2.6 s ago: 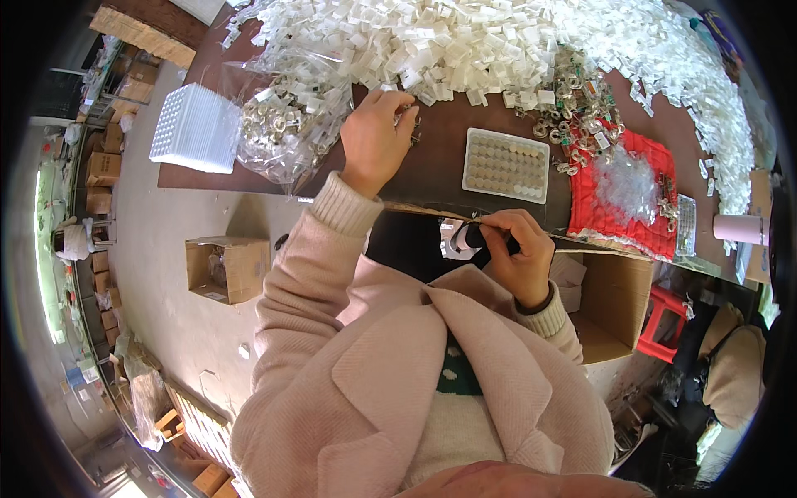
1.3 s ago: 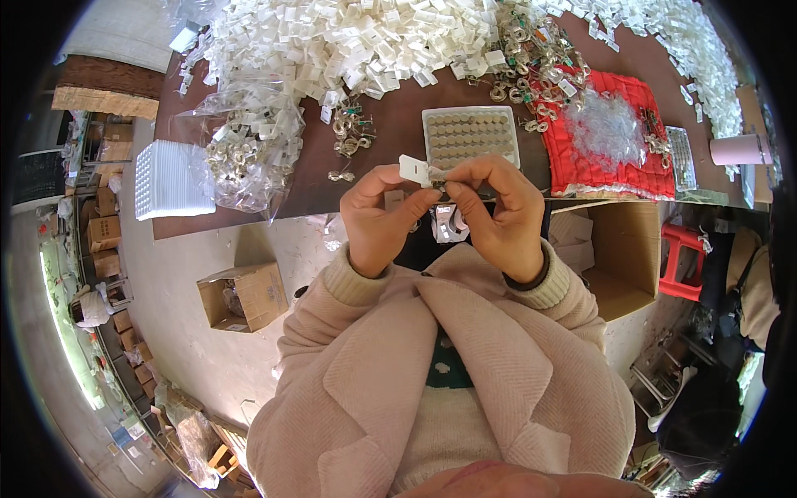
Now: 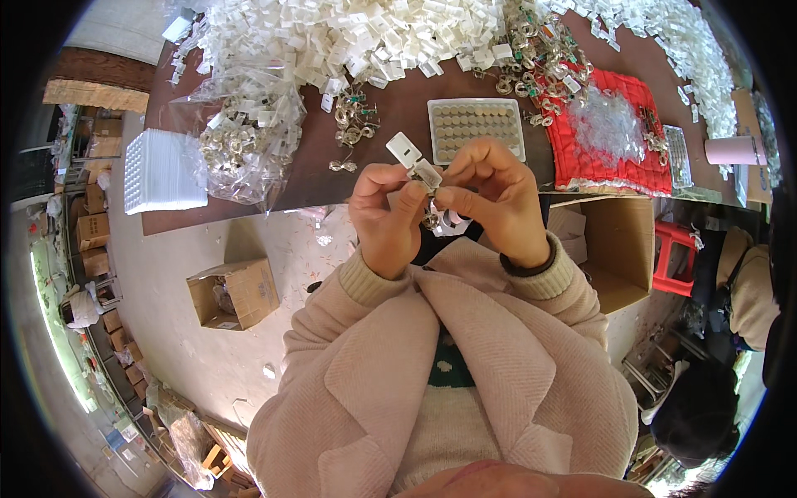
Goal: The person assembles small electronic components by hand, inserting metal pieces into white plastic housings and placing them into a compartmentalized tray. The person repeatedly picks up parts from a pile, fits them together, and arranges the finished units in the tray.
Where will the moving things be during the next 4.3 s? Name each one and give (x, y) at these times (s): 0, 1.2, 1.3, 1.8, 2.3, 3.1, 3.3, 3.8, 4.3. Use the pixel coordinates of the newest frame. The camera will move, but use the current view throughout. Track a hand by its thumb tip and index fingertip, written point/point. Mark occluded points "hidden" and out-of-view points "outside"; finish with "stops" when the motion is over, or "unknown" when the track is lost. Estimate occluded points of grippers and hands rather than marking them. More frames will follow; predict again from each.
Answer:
white hinged plastic housing: (415, 161) (437, 159) (440, 161) (446, 163) (440, 165) (437, 168) (433, 166) (441, 171) (435, 186)
coiled LED wire with circuit board: (431, 214) (438, 219) (442, 219) (448, 221) (441, 223) (440, 223) (438, 221) (440, 227) (443, 226)
thin metal pick tool: hidden (484, 154) (453, 164) (462, 160) (470, 156) hidden hidden hidden hidden
left hand: (412, 186)/(400, 177) (424, 178)/(430, 164) (429, 180)/(433, 166) (434, 187)/(437, 175) (430, 179)/(433, 170) (425, 187)/(430, 177) (422, 185)/(428, 175) (424, 187)/(431, 181) (416, 179)/(426, 173)
right hand: (440, 198)/(447, 171) (480, 159)/(478, 148) (470, 171)/(468, 160) (467, 184)/(456, 168) (481, 161)/(473, 145) (453, 181)/(452, 171) (451, 193)/(445, 175) (458, 169)/(450, 156) (446, 200)/(441, 185)

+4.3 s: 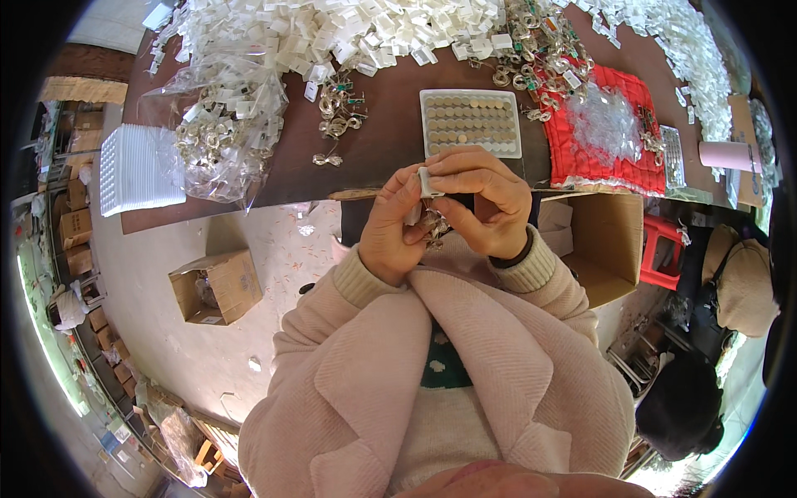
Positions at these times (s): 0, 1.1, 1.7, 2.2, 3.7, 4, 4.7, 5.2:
white hinged plastic housing: (427, 183) (451, 186) (453, 194) (448, 204) (361, 192) (344, 178) hidden hidden
coiled LED wire with circuit board: (435, 225) (454, 227) (441, 234) (431, 237) hidden (365, 222) (366, 233) (369, 234)
coiled LED wire with circuit board: hidden hidden hidden hidden (389, 138) (390, 148) (395, 160) (389, 176)
coiled LED wire with circuit board: hidden hidden hidden hidden hidden (374, 130) (375, 166) (373, 168)
thin metal pick tool: hidden hidden hidden hidden (407, 170) (403, 176) (394, 192) (390, 189)
left hand: (407, 175)/(418, 168) (432, 181)/(442, 173) (439, 189)/(448, 179) (438, 199)/(439, 185) (392, 178)/(387, 167) (370, 165)/(374, 148) (356, 166)/(370, 175) (357, 169)/(371, 178)
right hand: (439, 198)/(436, 184) (589, 159)/(591, 152) (477, 202)/(471, 181) (472, 200)/(473, 195) (402, 138)/(396, 117) (398, 157)/(387, 132) (402, 170)/(397, 147) (401, 179)/(392, 162)

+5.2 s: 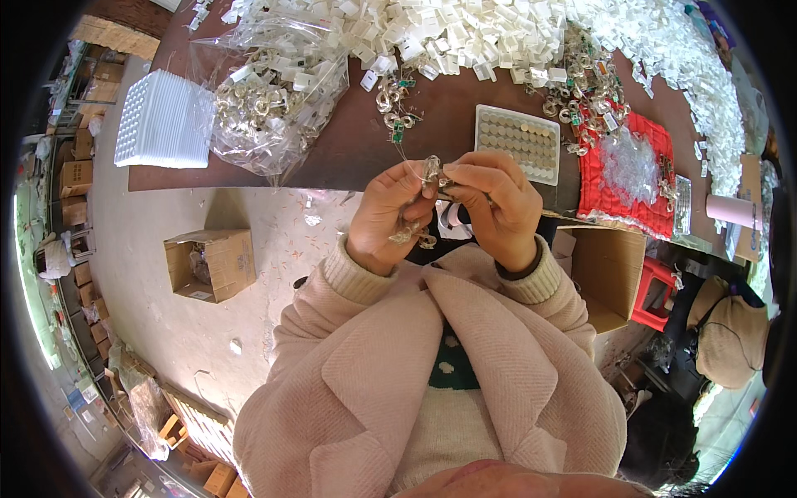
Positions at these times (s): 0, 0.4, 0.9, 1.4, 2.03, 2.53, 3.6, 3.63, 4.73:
white hinged plastic housing: hidden hidden hidden (391, 180) (408, 193) (439, 167) (460, 173) (463, 184) (423, 195)
white hinged plastic housing: hidden hidden hidden hidden hidden hidden (508, 157) (511, 167) (461, 174)
coiled LED wire with circuit board: (412, 234) (412, 233) (408, 242) (398, 231) (405, 244) (422, 219) (455, 221) (458, 230) (441, 239)
coiled LED wire with circuit board: (443, 181) (451, 177) (442, 169) (455, 171) (450, 191) (487, 174) (543, 154) (539, 160) (475, 191)
coiled LED wire with circuit board: (427, 169) (424, 175) (415, 183) (436, 130) stops
thin metal pick tool: (444, 193) (441, 191) (442, 189) (443, 188) (469, 184) (489, 182) hidden hidden hidden
left hand: (413, 168)/(422, 179) (408, 170)/(415, 178) (401, 175)/(405, 182) (420, 173)/(418, 160) (436, 197)/(441, 180) (467, 176)/(471, 164) (485, 163)/(487, 149) (489, 184)/(493, 168) (463, 200)/(451, 176)
right hand: (454, 186)/(454, 168) (455, 192)/(457, 167) (454, 195)/(447, 177) (460, 189)/(466, 172) (462, 200)/(461, 174) (504, 188)/(506, 172) (549, 168)/(556, 158) (545, 167)/(553, 157) (486, 200)/(489, 185)

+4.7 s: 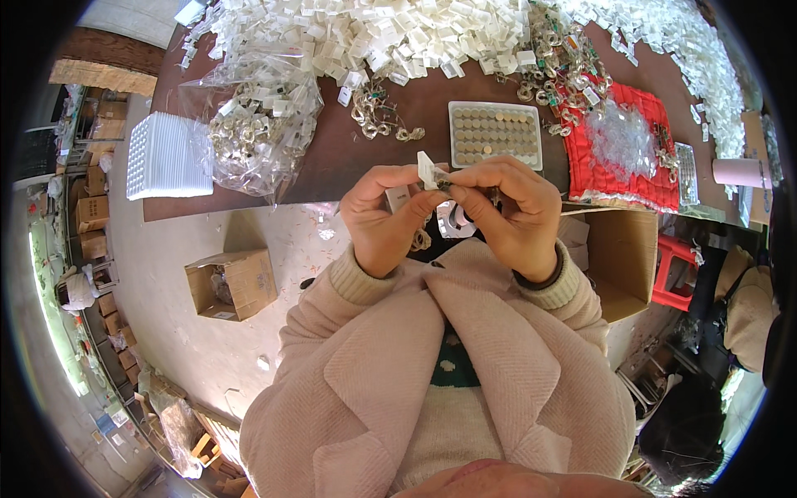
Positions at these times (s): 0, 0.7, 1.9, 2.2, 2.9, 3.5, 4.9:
white hinged plastic housing: (397, 197) (392, 197) (402, 190) (412, 190) (428, 190) stops
white hinged plastic housing: (430, 172) (415, 156) (431, 157) (444, 159) (465, 160) (463, 164) (466, 178)
coiled LED wire with circuit board: (420, 237) (428, 237) (429, 228) (435, 231) (444, 236) (441, 234) (433, 244)
coiled LED wire with circuit board: (446, 186) (435, 206) (456, 197) (465, 200) (470, 207) (472, 212) (466, 229)
thin metal pick tool: hidden hidden (543, 152) (525, 146) (522, 147) (519, 148) hidden
left hand: (437, 196)/(421, 175) (421, 186)/(408, 171) (422, 176)/(421, 164) (433, 178)/(434, 166) (457, 184)/(456, 168) (451, 180)/(453, 167) (446, 188)/(452, 175)
right hand: (457, 193)/(456, 178) (444, 195)/(441, 168) (548, 155)/(547, 143) (535, 156)/(534, 144) (484, 181)/(477, 167) (525, 159)/(524, 140) (475, 171)/(477, 154)

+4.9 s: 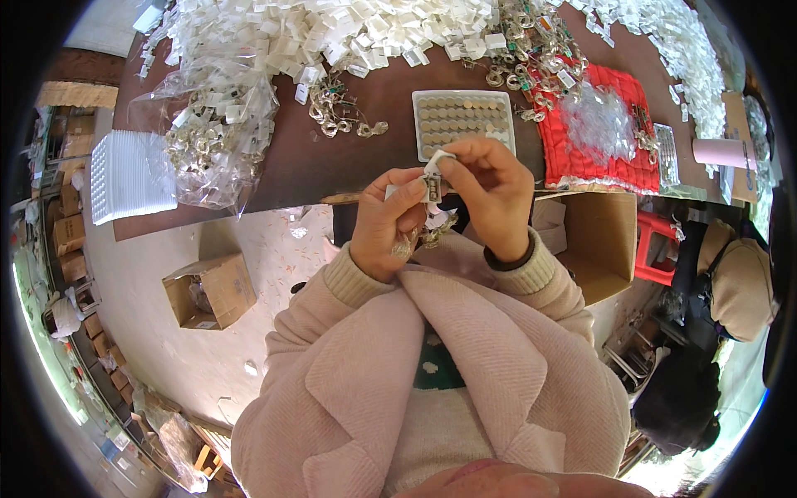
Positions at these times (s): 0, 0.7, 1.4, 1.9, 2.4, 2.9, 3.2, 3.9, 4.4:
white hinged plastic housing: (435, 173) (422, 181) (448, 188) (453, 189) stops
coiled LED wire with circuit board: (403, 245) (407, 250) (424, 250) (428, 247) (427, 246) (427, 248) stops
coiled LED wire with circuit board: (437, 227) (430, 234) (448, 228) (454, 231) (452, 230) stops
left hand: (413, 185)/(419, 170) (402, 175)/(415, 168) (435, 185)/(439, 182) (438, 180)/(445, 176) (440, 182)/(449, 178) (441, 188)/(447, 179) stops
right hand: (444, 166)/(444, 146) (436, 194)/(432, 185) (469, 217)/(466, 196) (565, 148)/(569, 142) (582, 144)/(585, 141) (576, 145)/(579, 137) (579, 145)/(583, 137) (575, 143)/(580, 140) (580, 145)/(581, 132)

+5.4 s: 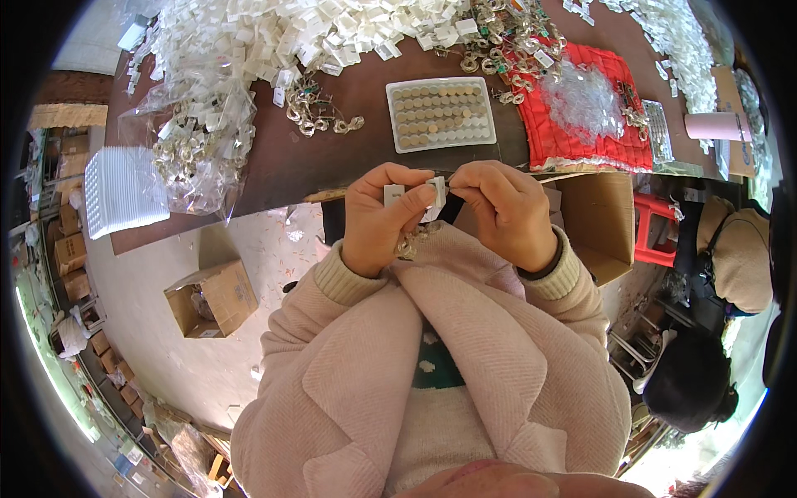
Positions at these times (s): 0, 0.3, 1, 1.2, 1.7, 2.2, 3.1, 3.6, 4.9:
white hinged plastic housing: hidden hidden hidden hidden hidden hidden hidden (357, 37) (368, 144)
coiled LED wire with circuit board: hidden hidden hidden hidden (374, 141) (379, 125) (469, 127) (460, 123) (395, 164)
thin metal pick tool: hidden hidden (438, 176) (433, 175) hidden hidden (451, 143) hidden hidden
left hand: (426, 191)/(427, 179) (413, 179)/(423, 172) (202, 98)/(179, 86) (348, 130)/(342, 116) (369, 148)/(370, 136) (389, 175)/(389, 158) (386, 59)/(397, 54) (356, 47)/(355, 38) (384, 175)/(370, 152)
right hand: (460, 192)/(461, 182) (453, 188)/(451, 177) (454, 177)/(454, 166) (449, 180)/(449, 171) (410, 132)/(409, 116) (374, 134)/(373, 109) (464, 147)/(464, 134) (468, 135)/(468, 121) (407, 177)/(399, 154)

